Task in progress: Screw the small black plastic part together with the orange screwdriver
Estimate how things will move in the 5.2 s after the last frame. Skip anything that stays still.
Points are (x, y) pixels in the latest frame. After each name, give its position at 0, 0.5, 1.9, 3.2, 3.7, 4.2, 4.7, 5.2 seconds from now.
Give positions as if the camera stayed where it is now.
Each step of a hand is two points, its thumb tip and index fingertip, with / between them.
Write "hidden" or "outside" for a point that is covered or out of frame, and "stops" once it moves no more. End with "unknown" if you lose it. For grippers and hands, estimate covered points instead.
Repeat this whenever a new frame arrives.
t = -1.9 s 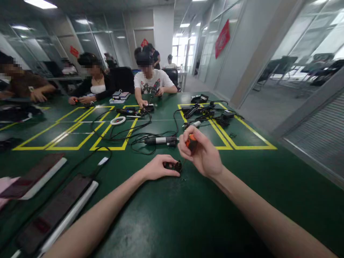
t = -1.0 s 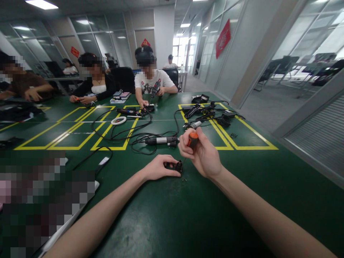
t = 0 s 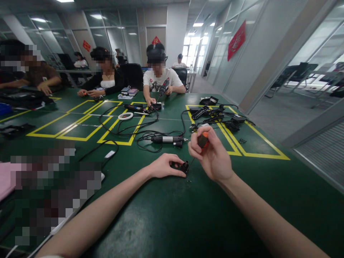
orange and black screwdriver: (203, 142) (203, 143) (203, 144) (206, 145) (207, 146) (209, 146) stops
right hand: (207, 128)/(200, 138) (208, 128)/(200, 139) (206, 130)/(203, 139) (208, 131)/(204, 143) (211, 132)/(206, 143) (215, 132)/(206, 145) (214, 128)/(207, 145) (211, 127)/(206, 149)

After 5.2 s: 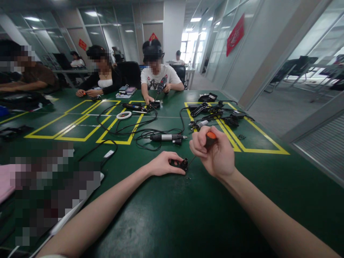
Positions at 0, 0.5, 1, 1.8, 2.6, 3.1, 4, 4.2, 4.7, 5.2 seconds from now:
orange and black screwdriver: (209, 141) (209, 142) (204, 140) (207, 141) (202, 141) (202, 140) stops
right hand: (208, 123)/(204, 145) (207, 125)/(205, 148) (204, 125)/(201, 142) (208, 126)/(204, 140) (205, 138)/(201, 139) (206, 137)/(199, 141) (201, 138)/(195, 144) (202, 137)/(193, 143) (202, 134)/(194, 142) (199, 137)/(195, 142)

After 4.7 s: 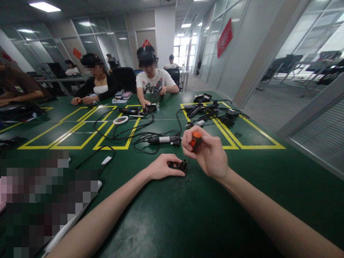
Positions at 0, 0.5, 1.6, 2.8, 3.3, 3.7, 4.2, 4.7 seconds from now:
right hand: (198, 134)/(191, 143) (196, 138)/(192, 143) (198, 135)/(189, 144) (196, 141)/(189, 143) (195, 143)/(192, 140) (200, 134)/(190, 145) (194, 136)/(186, 141) (192, 138)/(186, 141)

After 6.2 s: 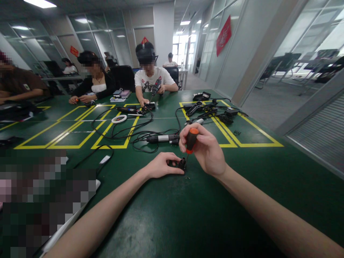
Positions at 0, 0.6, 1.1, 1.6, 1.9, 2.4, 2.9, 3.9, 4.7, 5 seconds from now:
orange and black screwdriver: (191, 141) (192, 140) (193, 140) (192, 140) (193, 140) (192, 144) (191, 145) (195, 141) (196, 143) (201, 140)
left hand: (186, 174)/(183, 167) (187, 175)/(183, 168) (188, 175)/(184, 167) (188, 175)/(184, 167) (187, 174)/(184, 167) (186, 174)/(183, 167) (185, 174)/(184, 168) (185, 174)/(184, 168) (180, 170)/(182, 168) (178, 163)/(184, 161)
right hand: (193, 137)/(186, 137) (194, 135)/(187, 130) (195, 136)/(188, 133) (195, 141)/(185, 133) (200, 137)/(189, 139) (188, 145)/(184, 145) (187, 136)/(181, 136) (195, 128)/(195, 136) (196, 128)/(194, 139) (206, 118)/(197, 145)

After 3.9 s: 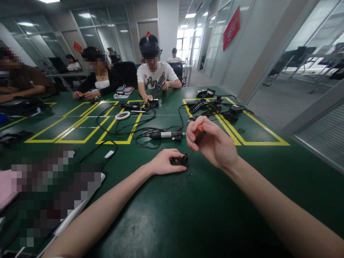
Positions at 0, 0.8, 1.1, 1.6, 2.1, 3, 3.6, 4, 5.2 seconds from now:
orange and black screwdriver: (198, 137) (200, 139) (205, 136) stops
left hand: (187, 170)/(186, 165) (182, 166)/(184, 164) (180, 159)/(186, 158) (181, 163)/(185, 159) (180, 163)/(185, 159) (181, 163)/(185, 159) (180, 163)/(185, 159) (180, 163)/(185, 159) (184, 158)/(184, 161)
right hand: (198, 124)/(198, 132) (199, 124)/(197, 135) (211, 113)/(200, 141) (207, 112)/(199, 140) (204, 118)/(200, 137) (207, 120)/(202, 133) (202, 123)/(203, 134) (209, 118)/(202, 141) (209, 115)/(201, 139)

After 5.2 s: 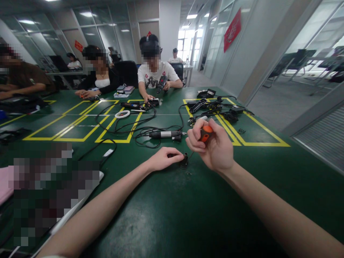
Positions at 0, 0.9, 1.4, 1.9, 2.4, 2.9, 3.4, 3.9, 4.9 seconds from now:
orange and black screwdriver: (205, 134) (203, 135) (201, 133) (198, 134) (202, 137) (204, 138) (204, 138) (202, 135) (202, 138)
left hand: (184, 158)/(184, 161) (187, 151)/(182, 162) (187, 152)/(181, 162) (186, 153)/(181, 162) (187, 152)/(181, 162) (186, 151)/(181, 162) (186, 152)/(182, 162) (186, 154)/(183, 161) (186, 155)/(183, 162)
right hand: (209, 113)/(201, 138) (204, 118)/(199, 143) (200, 115)/(197, 139) (200, 120)/(196, 131) (206, 120)/(198, 138) (208, 120)/(201, 140) (205, 117)/(202, 149) (205, 114)/(198, 144) (207, 122)/(200, 139)

